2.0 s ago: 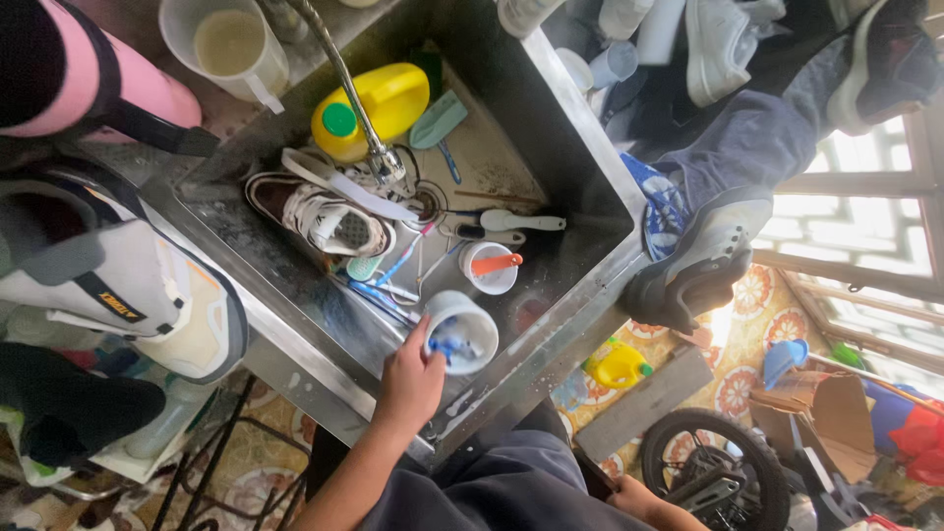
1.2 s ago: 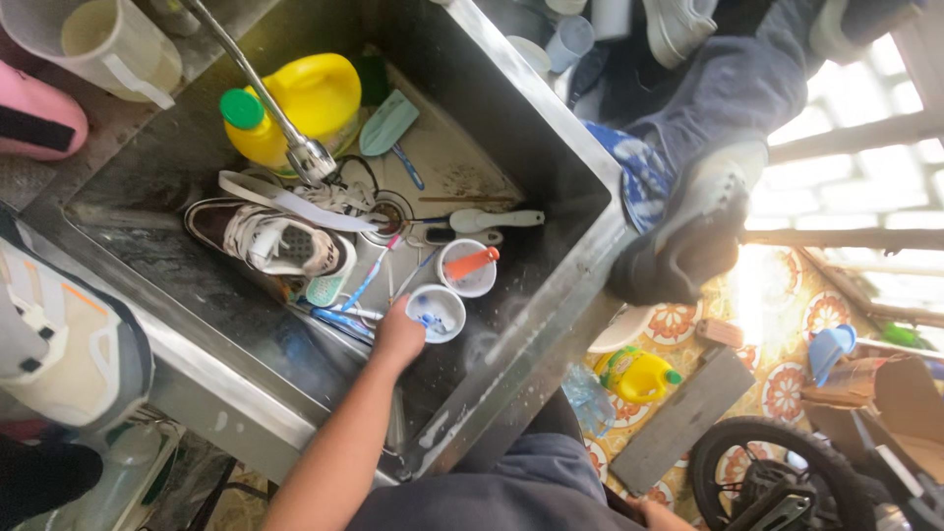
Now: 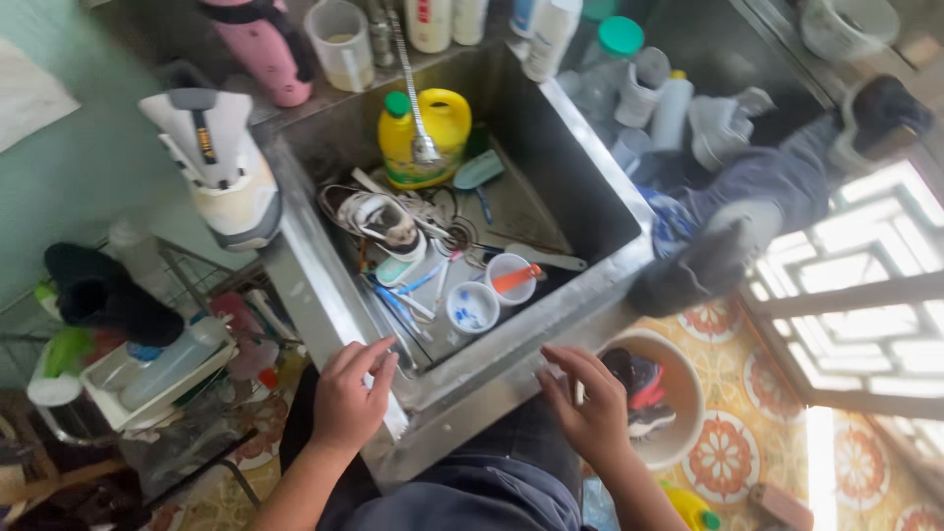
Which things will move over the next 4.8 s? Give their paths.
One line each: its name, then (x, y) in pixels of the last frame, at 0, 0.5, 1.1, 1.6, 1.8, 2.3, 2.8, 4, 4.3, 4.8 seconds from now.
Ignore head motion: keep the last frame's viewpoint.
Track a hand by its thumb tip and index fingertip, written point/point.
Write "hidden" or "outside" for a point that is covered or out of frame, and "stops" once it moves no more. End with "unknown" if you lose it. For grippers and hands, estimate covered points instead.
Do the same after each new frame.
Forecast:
blue toothbrush: (394, 307) (394, 307) (394, 307) (394, 307) (394, 307) (394, 307) (394, 307) (264, 261) (354, 302) hidden
left hand: (395, 360)/(394, 340) (359, 390)/(357, 377) outside/(226, 520) (322, 486)/(280, 479) (314, 496)/(270, 491) (295, 457)/(247, 429) (310, 342)/(155, 337) (300, 329)/(154, 313) (303, 333)/(155, 317) (306, 338)/(157, 322)
right hand: (541, 376)/(546, 346) (394, 392)/(386, 348) (423, 329)/(414, 307) unknown

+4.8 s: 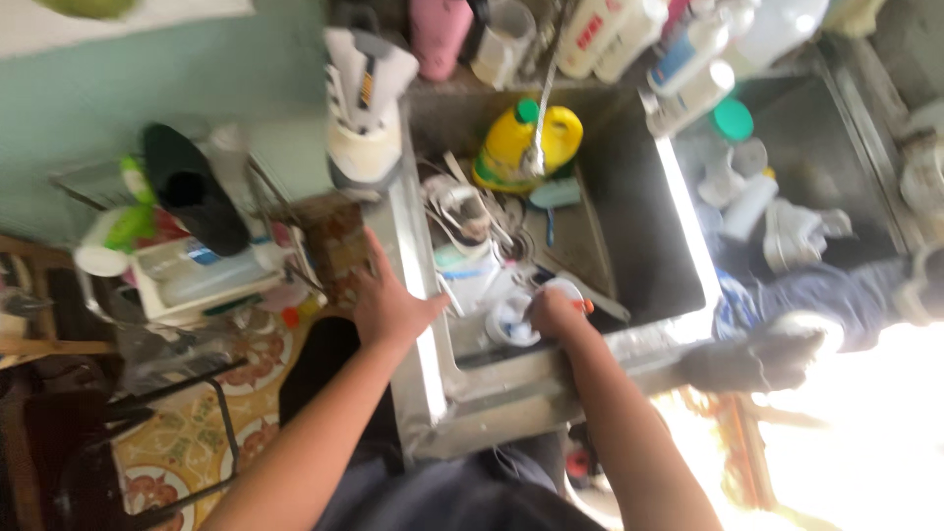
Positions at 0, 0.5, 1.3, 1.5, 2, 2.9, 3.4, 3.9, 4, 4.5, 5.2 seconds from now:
blue and white work glove: hidden hidden hidden hidden hidden (502, 322) (503, 331) (535, 295) (546, 286) (544, 269) (491, 345)
blue toothbrush: hidden hidden (599, 286) (540, 251) (522, 250) hidden hidden hidden hidden hidden hidden
left hand: (446, 298)/(361, 225) (441, 304)/(358, 230) (444, 306)/(358, 232) (443, 304)/(358, 230) (443, 305)/(359, 231) (443, 301)/(357, 228) (445, 303)/(360, 228) (446, 301)/(362, 229) (445, 301)/(361, 229) (521, 314)/(518, 275) (479, 370)/(501, 346)
right hand: (527, 318)/(529, 319) (520, 323)/(523, 317) (571, 286)/(578, 279) (529, 315)/(537, 293) (513, 346)/(517, 336) (508, 328)/(516, 319) (500, 332)/(501, 335) (575, 285)/(569, 285) (591, 280)/(584, 283) (607, 254)/(592, 254) (528, 332)/(528, 312)

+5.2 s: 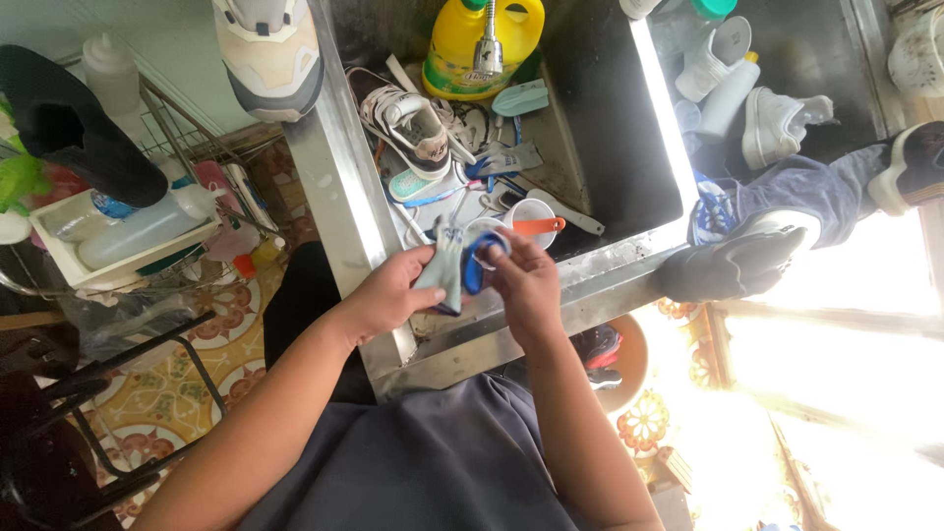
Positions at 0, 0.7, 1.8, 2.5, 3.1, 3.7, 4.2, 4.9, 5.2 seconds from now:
blue and white work glove: (457, 265) (463, 268) hidden (440, 256) hidden hidden hidden hidden hidden
left hand: (445, 291)/(467, 265) (442, 273)/(439, 275) (439, 204)/(460, 189) (416, 187)/(470, 180) (424, 177)/(474, 164) (431, 162)/(480, 162) (411, 153)/(478, 154) (404, 146)/(471, 137) (420, 154)/(466, 154)
right hand: (495, 248)/(495, 227) (485, 274)/(514, 214) (448, 209)/(447, 168) (421, 235)/(416, 183) (417, 196)/(423, 141) (434, 198)/(433, 155) (406, 216)/(407, 158) (432, 163)/(472, 138) (430, 177)/(432, 128)

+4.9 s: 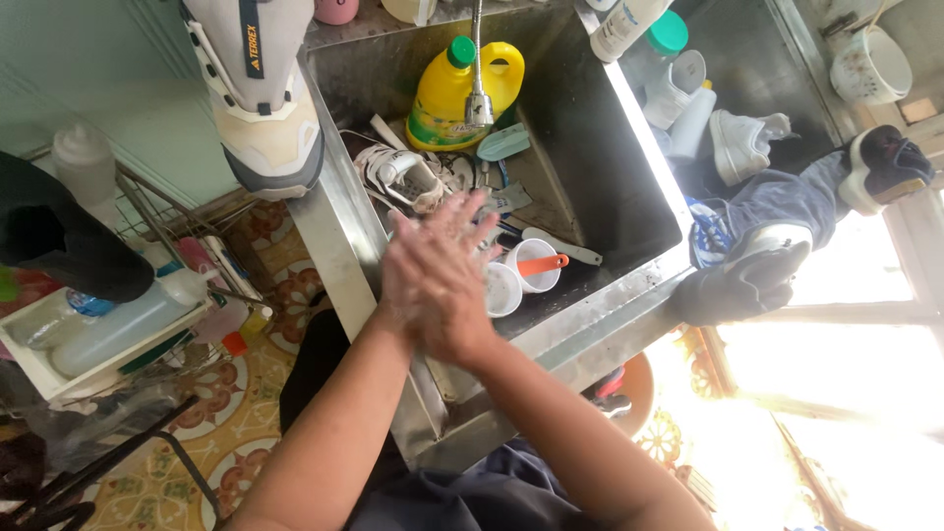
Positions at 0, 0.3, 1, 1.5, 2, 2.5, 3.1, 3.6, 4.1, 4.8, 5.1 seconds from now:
blue and white work glove: hidden hidden hidden hidden (463, 229) (468, 211) (459, 200) (466, 205) (480, 194) (460, 212) (461, 212)
left hand: (404, 215)/(468, 196) (419, 218)/(460, 210) (410, 220)/(477, 212) (408, 224)/(453, 217) (384, 205)/(423, 189) (426, 193)/(450, 173) (470, 196)/(451, 191) (433, 216)/(439, 187) (431, 202)/(427, 185) (455, 223)/(470, 166) (444, 186)/(482, 167)
right hand: (431, 225)/(467, 196) (434, 242)/(430, 194) (389, 274)/(393, 224) (413, 246)/(406, 199) (486, 207)/(469, 227) (501, 176)/(457, 193) (513, 185)/(465, 162) (520, 173)/(505, 165) (541, 162)/(525, 158) (488, 276)/(461, 240) (539, 205)/(530, 207)

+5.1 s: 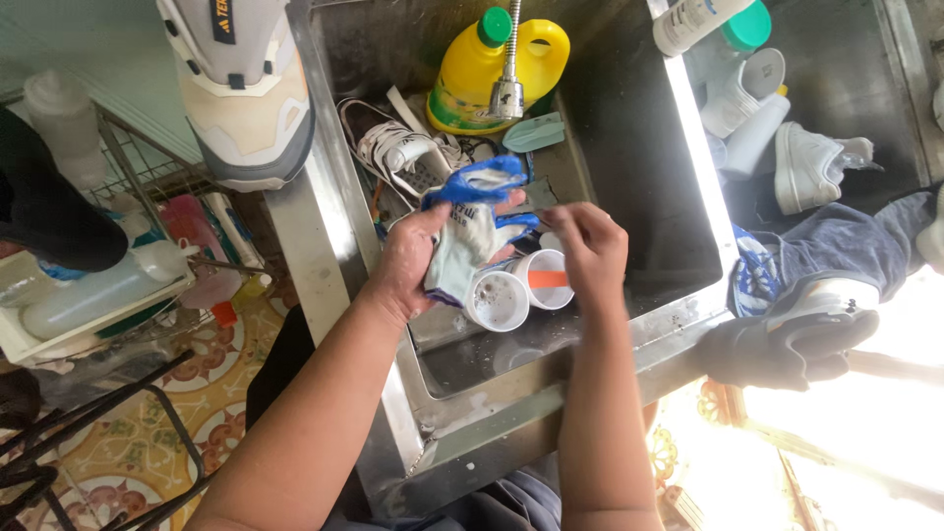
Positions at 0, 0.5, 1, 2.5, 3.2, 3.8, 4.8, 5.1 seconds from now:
orange-handled scrub brush: (547, 279) (536, 281) (568, 262) (524, 441) (467, 459) (495, 438) (445, 466) (455, 444)
blue and white work glove: (466, 229) (463, 219) (464, 229) (438, 404) (442, 388) (449, 401) (452, 396) (440, 408)
left hand: (450, 199)/(498, 179) (428, 180)/(486, 174) (481, 247)/(487, 218) (445, 435)/(385, 355) (442, 452)/(454, 391) (432, 455)/(446, 390) (423, 469)/(443, 394) (422, 472)/(442, 398)
right hand: (559, 224)/(550, 223) (545, 295)/(539, 281) (589, 288)/(592, 268) (508, 434)/(532, 383) (468, 453)/(468, 415) (488, 438)/(488, 402) (461, 452)/(456, 416) (463, 444)/(457, 409)

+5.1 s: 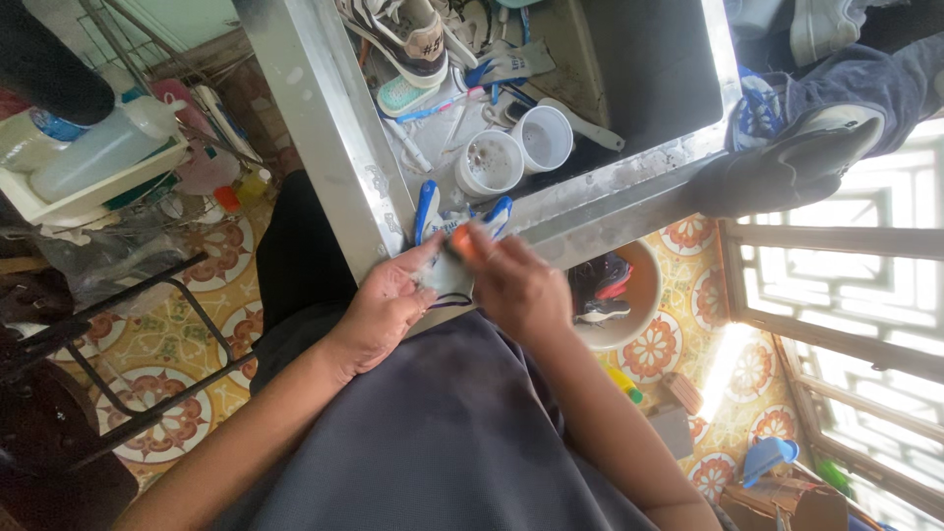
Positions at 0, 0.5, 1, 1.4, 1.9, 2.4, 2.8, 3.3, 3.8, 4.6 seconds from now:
orange-handled scrub brush: (463, 242) (449, 259) (460, 267) (482, 241) (515, 234) (538, 253) (536, 261) (531, 245) (482, 258) (471, 273)
left hand: (433, 296)/(450, 233) (428, 298)/(447, 234) (425, 296)/(444, 229) (424, 299)/(447, 230) (419, 301)/(444, 212) (419, 255)/(387, 225) (427, 263)/(418, 263) (424, 267)/(411, 268) (442, 283)/(450, 250) (439, 306)/(446, 243)
right hand: (472, 271)/(465, 231) (468, 277)/(461, 233) (477, 281)/(473, 235) (494, 270)/(495, 229) (489, 251)/(484, 252) (498, 256)/(500, 261) (494, 265)/(499, 268) (504, 247)/(512, 242) (480, 286)/(491, 236) (483, 284)/(488, 238)

